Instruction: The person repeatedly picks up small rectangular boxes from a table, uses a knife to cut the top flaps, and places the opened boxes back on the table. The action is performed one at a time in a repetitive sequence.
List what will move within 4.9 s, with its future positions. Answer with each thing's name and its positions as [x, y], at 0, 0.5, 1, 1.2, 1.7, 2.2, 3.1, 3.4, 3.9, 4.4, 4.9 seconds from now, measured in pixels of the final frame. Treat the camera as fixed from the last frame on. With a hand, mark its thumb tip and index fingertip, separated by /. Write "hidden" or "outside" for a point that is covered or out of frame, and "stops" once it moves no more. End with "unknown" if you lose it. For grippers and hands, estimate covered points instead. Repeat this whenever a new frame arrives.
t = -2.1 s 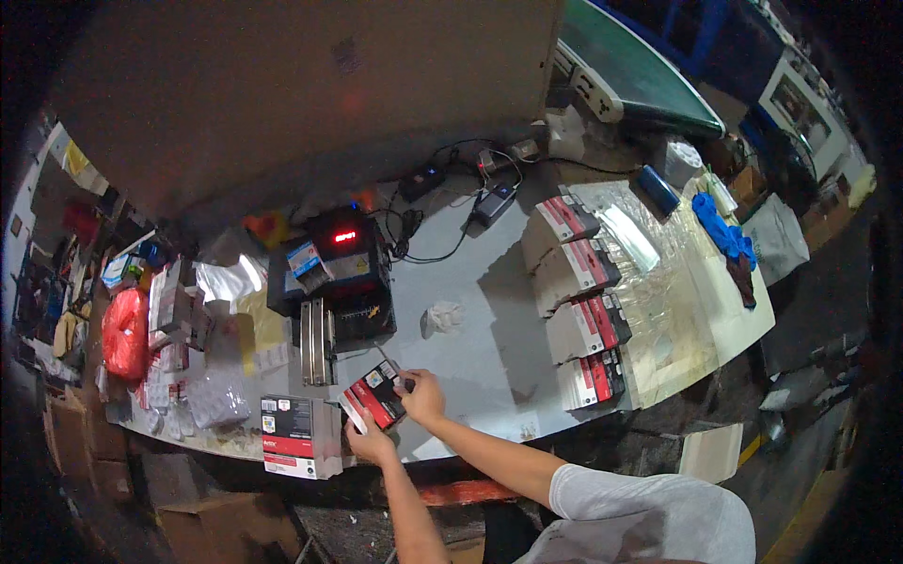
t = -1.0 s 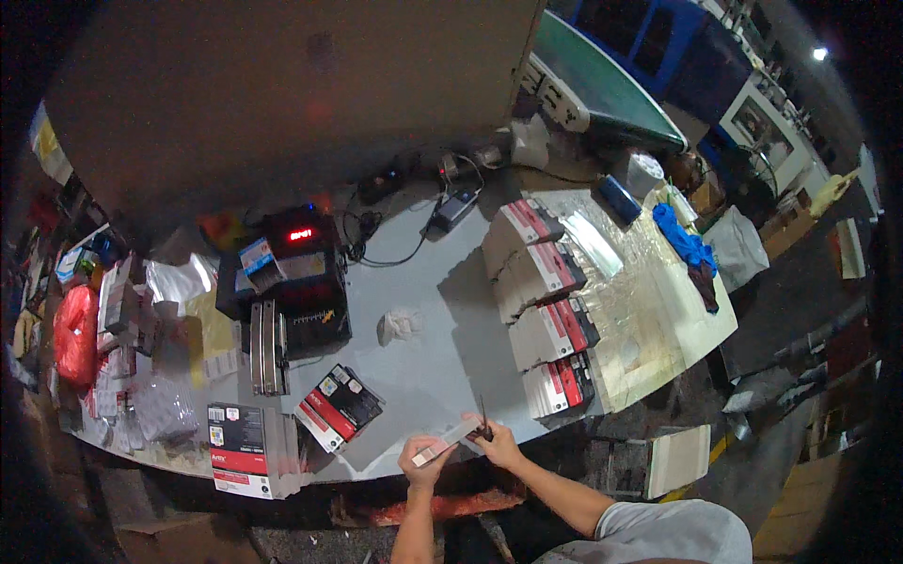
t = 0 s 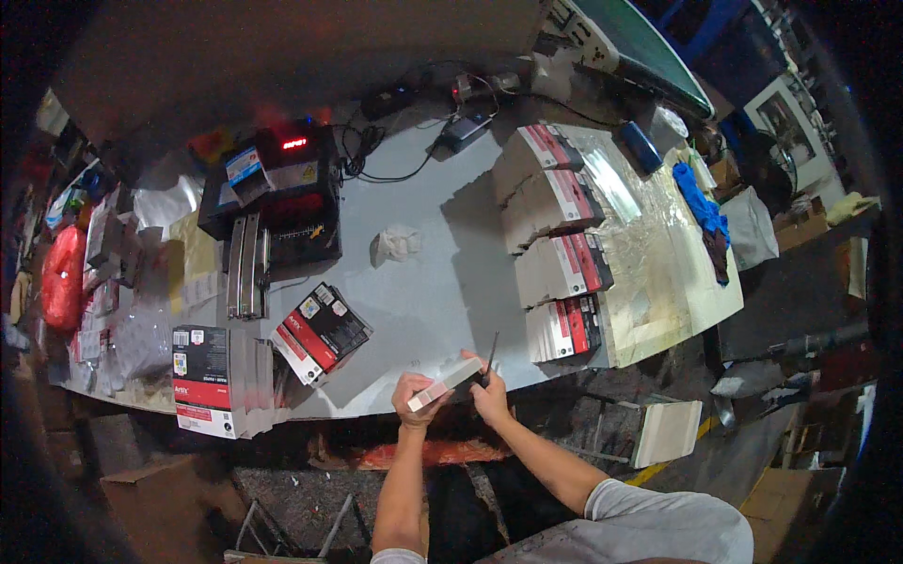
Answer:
thin knife-like tool with black handle: [490, 361] [509, 381] [482, 428] [483, 428] [475, 428] [479, 426] [461, 415] [513, 421] [480, 423] [631, 535] [646, 446]
bundle of red-black flat cartons: [444, 384] [449, 407] [452, 404] [452, 404] [454, 406] [459, 407] [455, 413] [458, 414] [477, 457] outside [653, 508]
left hand: [449, 387]/[430, 385] [431, 397]/[431, 403] [434, 394]/[434, 403] [436, 393]/[435, 405] [440, 396]/[438, 404] [446, 397]/[443, 410] [447, 404]/[443, 412] [445, 404]/[444, 411] [486, 458]/[458, 467] [602, 539]/[569, 536] [606, 464]/[592, 461]
right hand: [472, 384]/[466, 355] [499, 401]/[505, 404] [489, 435]/[491, 421] [487, 435]/[491, 422] [486, 442]/[493, 431] [488, 438]/[497, 426] [464, 420]/[470, 417] [528, 433]/[531, 418] [508, 414]/[497, 428] [684, 525]/[608, 515] [646, 418]/[635, 442]

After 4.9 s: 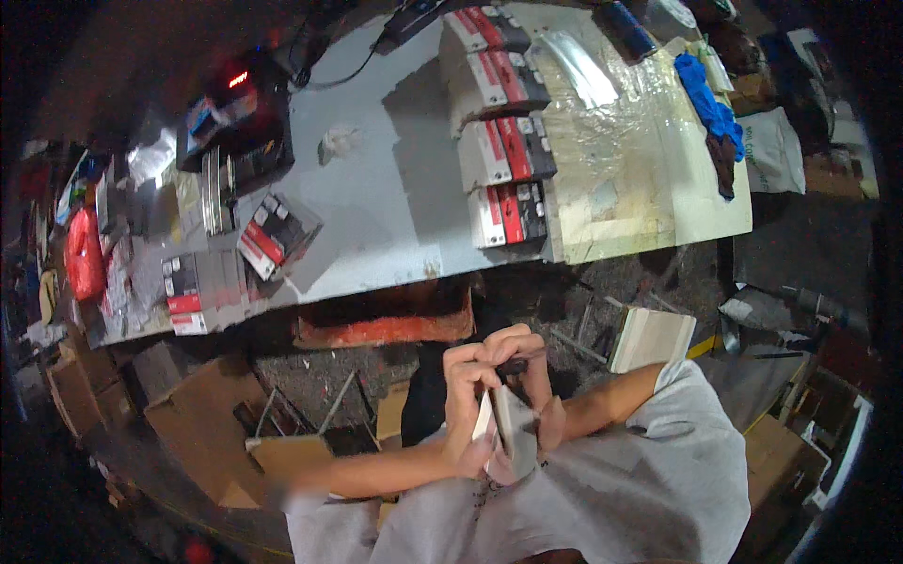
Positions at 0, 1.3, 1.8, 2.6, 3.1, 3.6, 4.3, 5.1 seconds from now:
thin knife-like tool with black handle: [514, 367] [299, 206] [346, 209] [421, 258] [433, 265] [423, 309] [410, 308] [410, 300]
bundle of red-black flat cartons: [508, 437] [518, 212] stops
bundle of red-black flat cartons: [277, 235] [274, 234] [284, 235] [368, 275] [371, 291] [402, 284] stops
left hand: [492, 371]/[480, 363] [273, 252]/[265, 263] [289, 258]/[273, 263] [379, 276]/[353, 275] [372, 283]/[366, 294] [394, 272]/[393, 280] stops
right hand: [517, 335]/[504, 358] [296, 220]/[309, 204] [329, 238]/[338, 216] [408, 274]/[402, 244] [418, 263]/[435, 251] [428, 323]/[427, 301] [411, 317]/[426, 314] [410, 309]/[423, 309]

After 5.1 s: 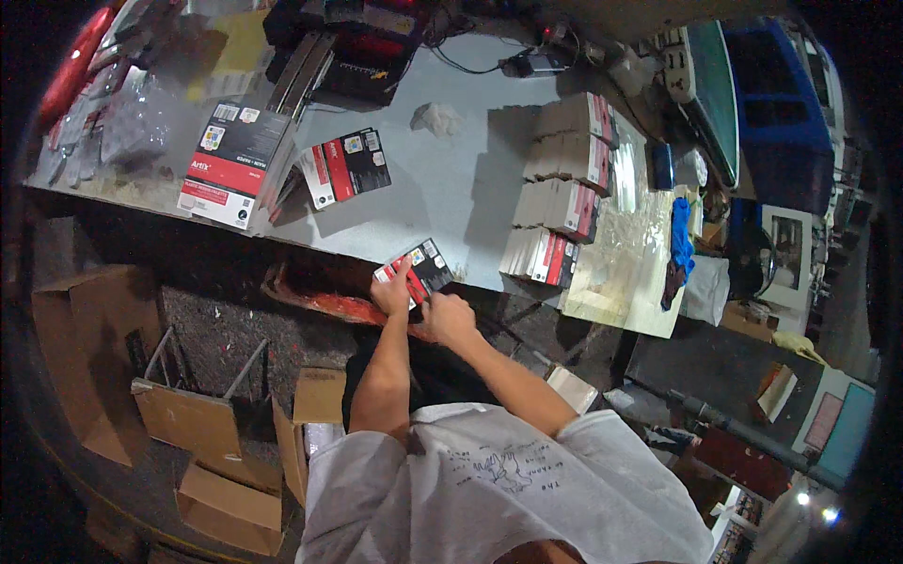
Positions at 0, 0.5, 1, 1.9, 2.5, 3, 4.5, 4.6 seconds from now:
thin knife-like tool with black handle: [425, 293] [452, 300] [445, 298] [438, 300] [444, 305] [465, 306] [587, 303] [585, 297]
bundle of red-black flat cartons: [415, 274] [418, 280] [412, 283] [410, 283] [414, 284] [407, 283] [539, 343] [535, 336]
left hand: [412, 260]/[398, 268] [411, 264]/[399, 277] [405, 267]/[394, 280] [404, 267]/[392, 278] [406, 269]/[395, 281] [401, 267]/[394, 275] [555, 332]/[530, 312] [554, 323]/[530, 302]
right hand: [424, 302]/[433, 306] [457, 312]/[465, 300] [450, 309]/[458, 302] [440, 310]/[451, 313] [448, 317]/[459, 317] [471, 324]/[476, 317] [580, 302]/[561, 318] [584, 292]/[564, 307]

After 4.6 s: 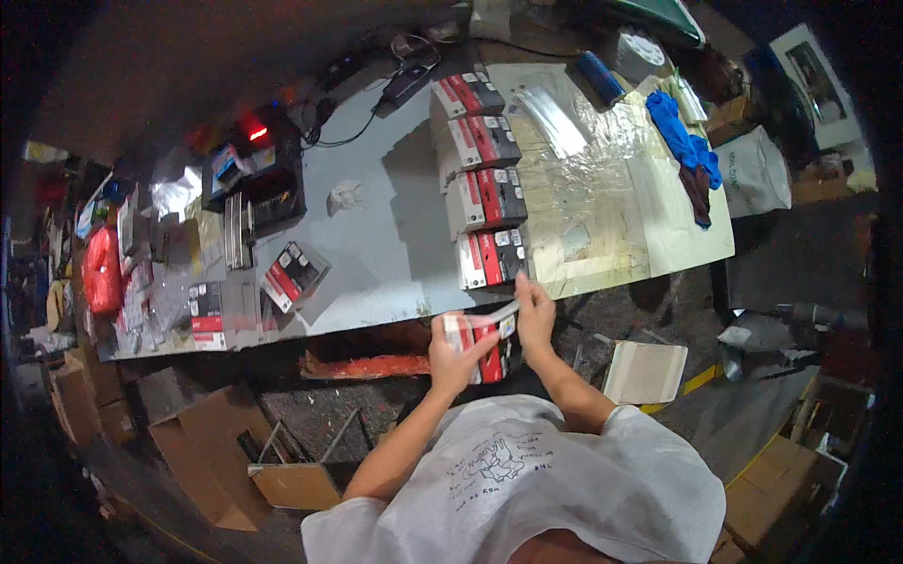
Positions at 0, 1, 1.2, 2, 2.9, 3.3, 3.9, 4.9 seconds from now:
thin knife-like tool with black handle: [529, 282] [320, 257] [321, 262] [411, 282] [427, 305] [413, 343] [401, 329] [413, 338]
bundle of red-black flat cartons: [480, 345] [494, 255] stops
bundle of red-black flat cartons: [292, 276] [293, 275] [297, 276] [363, 307] [389, 325] [402, 324] [402, 322] [400, 330]
left hand: [481, 328]/[458, 316] [293, 291]/[283, 302] [294, 289]/[288, 295] [372, 316]/[343, 301] [376, 321]/[384, 325] [388, 316]/[397, 324] [398, 318]/[401, 324] [389, 322]/[398, 333]
right hand: [518, 279]/[514, 301] [317, 265]/[325, 252] [315, 270]/[322, 254] [396, 298]/[389, 280] [417, 321]/[435, 317] [416, 352]/[421, 339] [403, 339]/[414, 336] [413, 345]/[424, 339]

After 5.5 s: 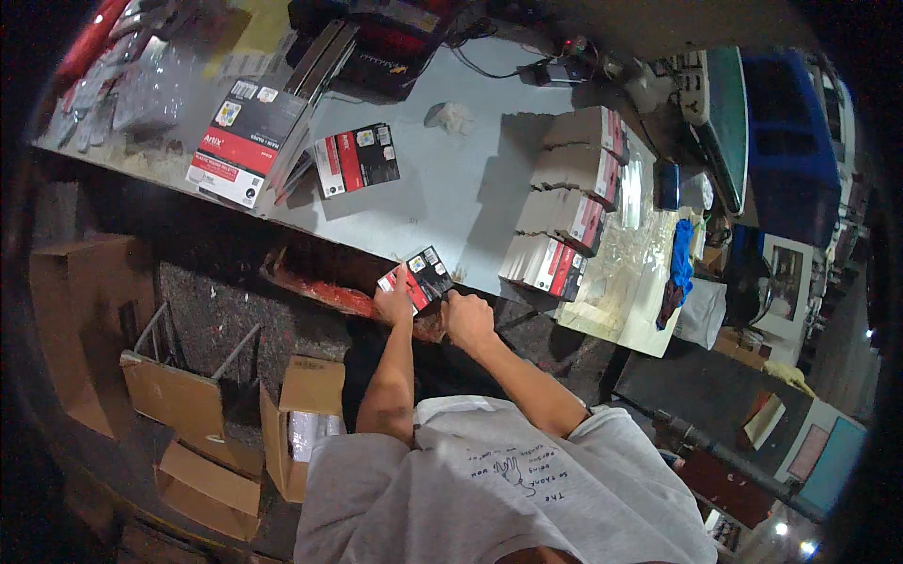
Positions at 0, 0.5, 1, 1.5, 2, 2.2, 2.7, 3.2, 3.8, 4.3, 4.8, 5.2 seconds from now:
thin knife-like tool with black handle: [446, 293] [470, 301] [487, 280] [551, 369] [575, 305] [586, 286] [570, 298] [374, 157] [439, 229] [456, 241] [448, 298] [429, 304]
bundle of red-black flat cartons: [416, 281] [420, 283] [466, 313] [568, 458] [555, 339] [561, 294] [566, 272] stops
bundle of red-black flat cartons: [357, 159] [357, 159] [357, 159] [357, 159] [357, 159] [357, 159] [357, 159] [343, 162] [390, 228] [410, 240] [409, 268] [411, 270]
left hand: [403, 266]/[400, 280] [405, 269]/[401, 283] [453, 305]/[431, 312] [564, 447]/[545, 410] [555, 326]/[530, 297] [568, 295]/[536, 269] [503, 238]/[460, 220] [336, 170]/[312, 167] [381, 235]/[356, 218] [412, 247]/[391, 246] [399, 252]/[391, 261] [400, 255]/[391, 262]
right hand: [444, 305]/[452, 304] [472, 314]/[481, 308] [515, 287]/[484, 296] [551, 412]/[529, 380] [580, 312]/[554, 321] [586, 285]/[572, 289] [558, 279]/[564, 272] [370, 168]/[383, 151] [412, 231]/[422, 208] [435, 244]/[437, 228] [446, 310]/[452, 293] [428, 311]/[436, 306]

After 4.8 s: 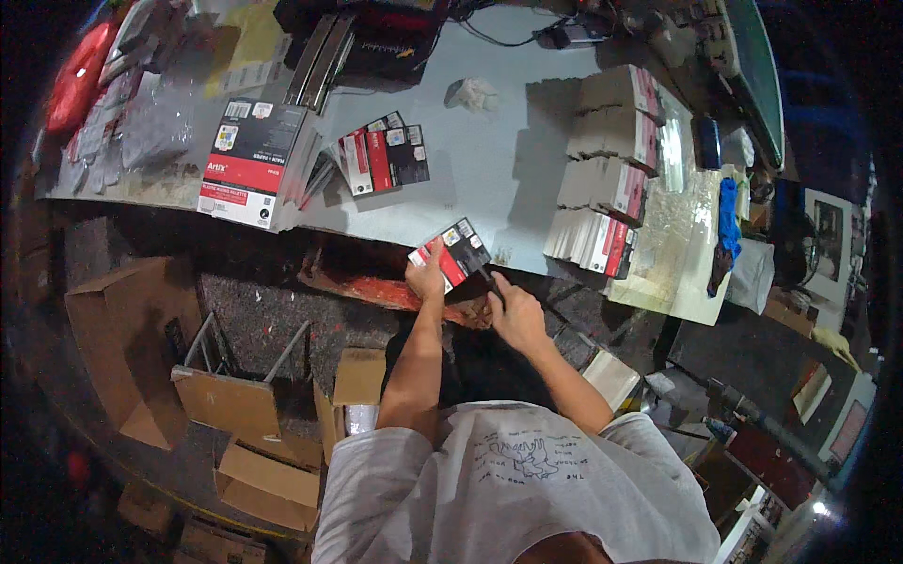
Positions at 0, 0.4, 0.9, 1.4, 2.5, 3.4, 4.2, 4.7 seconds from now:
thin knife-like tool with black handle: [492, 283] [473, 292] [465, 280] [465, 280] [484, 285] [482, 283] [566, 288] [591, 397]
bundle of red-black flat cartons: [450, 254] [452, 256] [452, 253] [452, 248] [453, 263] [454, 263] [514, 326] [573, 443]
left hand: [438, 240]/[431, 248] [440, 242]/[431, 250] [439, 238]/[431, 248] [438, 234]/[426, 247] [439, 250]/[433, 262] [442, 251]/[436, 260] [510, 331]/[481, 324] [547, 417]/[534, 405]
right hand: [492, 297]/[496, 278] [473, 299]/[480, 293] [450, 306]/[473, 296] [460, 297]/[473, 297] [485, 294]/[495, 295] [486, 292]/[496, 289] [595, 301]/[543, 300] [601, 390]/[567, 393]

